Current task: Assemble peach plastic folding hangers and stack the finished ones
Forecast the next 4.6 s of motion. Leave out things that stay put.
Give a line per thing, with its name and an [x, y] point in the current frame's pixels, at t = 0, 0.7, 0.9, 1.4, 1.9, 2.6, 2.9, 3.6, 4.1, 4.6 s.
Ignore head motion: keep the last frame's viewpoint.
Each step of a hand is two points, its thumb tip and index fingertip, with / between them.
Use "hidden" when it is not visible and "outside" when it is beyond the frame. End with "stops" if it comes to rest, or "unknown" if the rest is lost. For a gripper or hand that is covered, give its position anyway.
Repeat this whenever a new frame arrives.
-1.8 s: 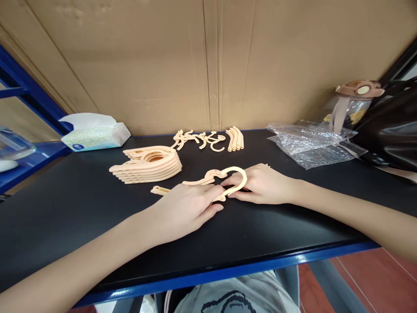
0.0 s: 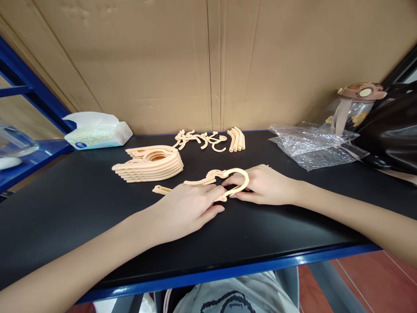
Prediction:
peach hanger hook with attached arm: [226, 194] [226, 194] [226, 194] [226, 194] [224, 197] [225, 195] [221, 183] [225, 187] stops
left hand: [220, 207]/[215, 208] [222, 207]/[217, 206] [221, 207]/[218, 205] [220, 207]/[219, 204] [219, 208]/[218, 204] [221, 201]/[214, 208] [217, 192]/[211, 196] [222, 192]/[213, 203] [224, 196]/[216, 208] [224, 193]/[219, 205]
right hand: [233, 194]/[225, 189] [233, 194]/[225, 189] [233, 195]/[226, 190] [232, 194]/[226, 190] [230, 196]/[225, 191] [232, 188]/[234, 190] [231, 187]/[236, 187] [231, 195]/[226, 191] stops

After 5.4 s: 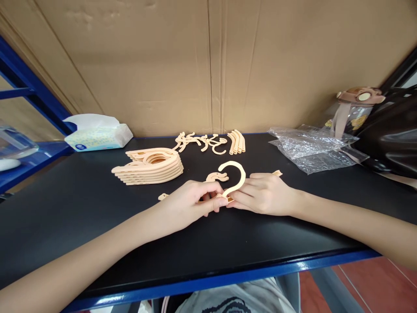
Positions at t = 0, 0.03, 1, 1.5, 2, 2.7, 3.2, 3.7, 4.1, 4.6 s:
peach hanger hook with attached arm: [226, 193] [226, 193] [225, 196] [225, 197] [226, 195] [226, 192] [221, 188] [211, 175] [226, 193] [236, 192]
peach curved hanger arm: [254, 189] [254, 189] [255, 191] [254, 192] [254, 192] [253, 190] [250, 187] [243, 166] [231, 162] [230, 162]
left hand: [228, 200]/[219, 211] [228, 200]/[219, 211] [228, 204]/[214, 214] [227, 205]/[215, 215] [228, 203]/[219, 216] [225, 198]/[225, 214] [226, 195]/[216, 208] [218, 182]/[210, 196] [226, 206]/[216, 210] [218, 199]/[220, 195]
right hand: [230, 205]/[236, 197] [230, 205]/[236, 197] [230, 203]/[242, 200] [228, 209]/[241, 201] [227, 209]/[239, 201] [226, 209]/[238, 199] [227, 200]/[241, 194] [235, 189]/[227, 181] [231, 193]/[228, 183] [245, 170]/[235, 175]

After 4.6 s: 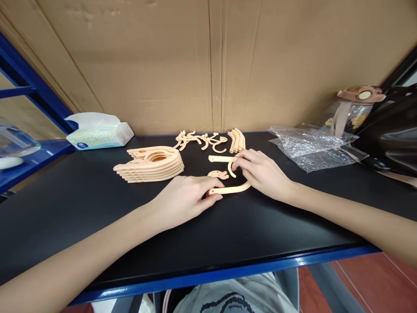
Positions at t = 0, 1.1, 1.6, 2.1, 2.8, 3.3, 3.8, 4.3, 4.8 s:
peach hanger hook with attached arm: [236, 189] [238, 186] [238, 183] [240, 185] [238, 187] [236, 189] [227, 190] [230, 188] [229, 187]
peach curved hanger arm: [230, 159] [229, 169] [230, 167] [231, 171] [229, 173] [227, 174] [229, 174] [231, 172] [232, 170]
peach hanger end piece with small hook: [210, 175] [210, 175] [210, 176] [206, 176] [208, 168] [210, 173] [210, 179] [208, 192] [205, 192]
left hand: [219, 196]/[221, 192] [218, 188]/[221, 188] [208, 181]/[212, 180] [203, 180]/[208, 177] [205, 172]/[204, 179] [199, 178]/[210, 175] [222, 183]/[207, 186] [230, 197]/[204, 193] [222, 189]/[203, 194]
right hand: [246, 168]/[236, 172] [242, 169]/[236, 176] [251, 169]/[243, 174] [251, 171]/[245, 178] [242, 171]/[241, 180] [237, 177]/[233, 180] [231, 195]/[234, 190] [230, 192]/[232, 189] [231, 190]/[231, 188]

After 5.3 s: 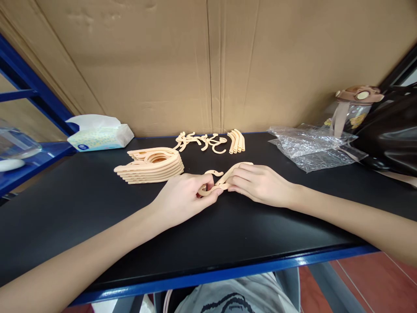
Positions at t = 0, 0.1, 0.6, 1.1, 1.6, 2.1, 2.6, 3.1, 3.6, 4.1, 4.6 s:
peach curved hanger arm: [232, 169] [232, 169] [232, 167] [229, 164] [228, 163] stops

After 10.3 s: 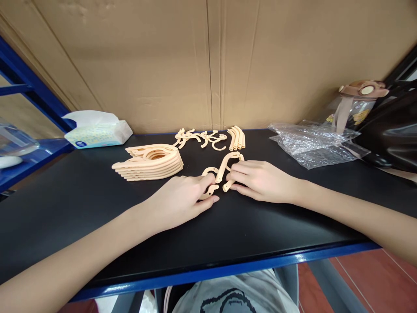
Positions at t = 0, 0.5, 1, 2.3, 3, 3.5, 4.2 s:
peach hanger hook with attached arm: [228, 184] [228, 184] [228, 184] [229, 183] [226, 183] [225, 181] [226, 175]
peach hanger end piece with small hook: [204, 196] [205, 196] [204, 196] [207, 197] [209, 198] [208, 198] [206, 187]
left hand: [214, 197]/[210, 192] [214, 197]/[211, 191] [214, 198]/[209, 192] [213, 200]/[207, 198] [214, 200]/[211, 197] [215, 199]/[210, 197] [214, 187]/[207, 190]
right hand: [232, 187]/[232, 184] [232, 186]/[231, 184] [232, 186]/[231, 183] [231, 185]/[230, 183] [231, 185]/[227, 183] [232, 181]/[226, 179] [232, 178]/[227, 175]

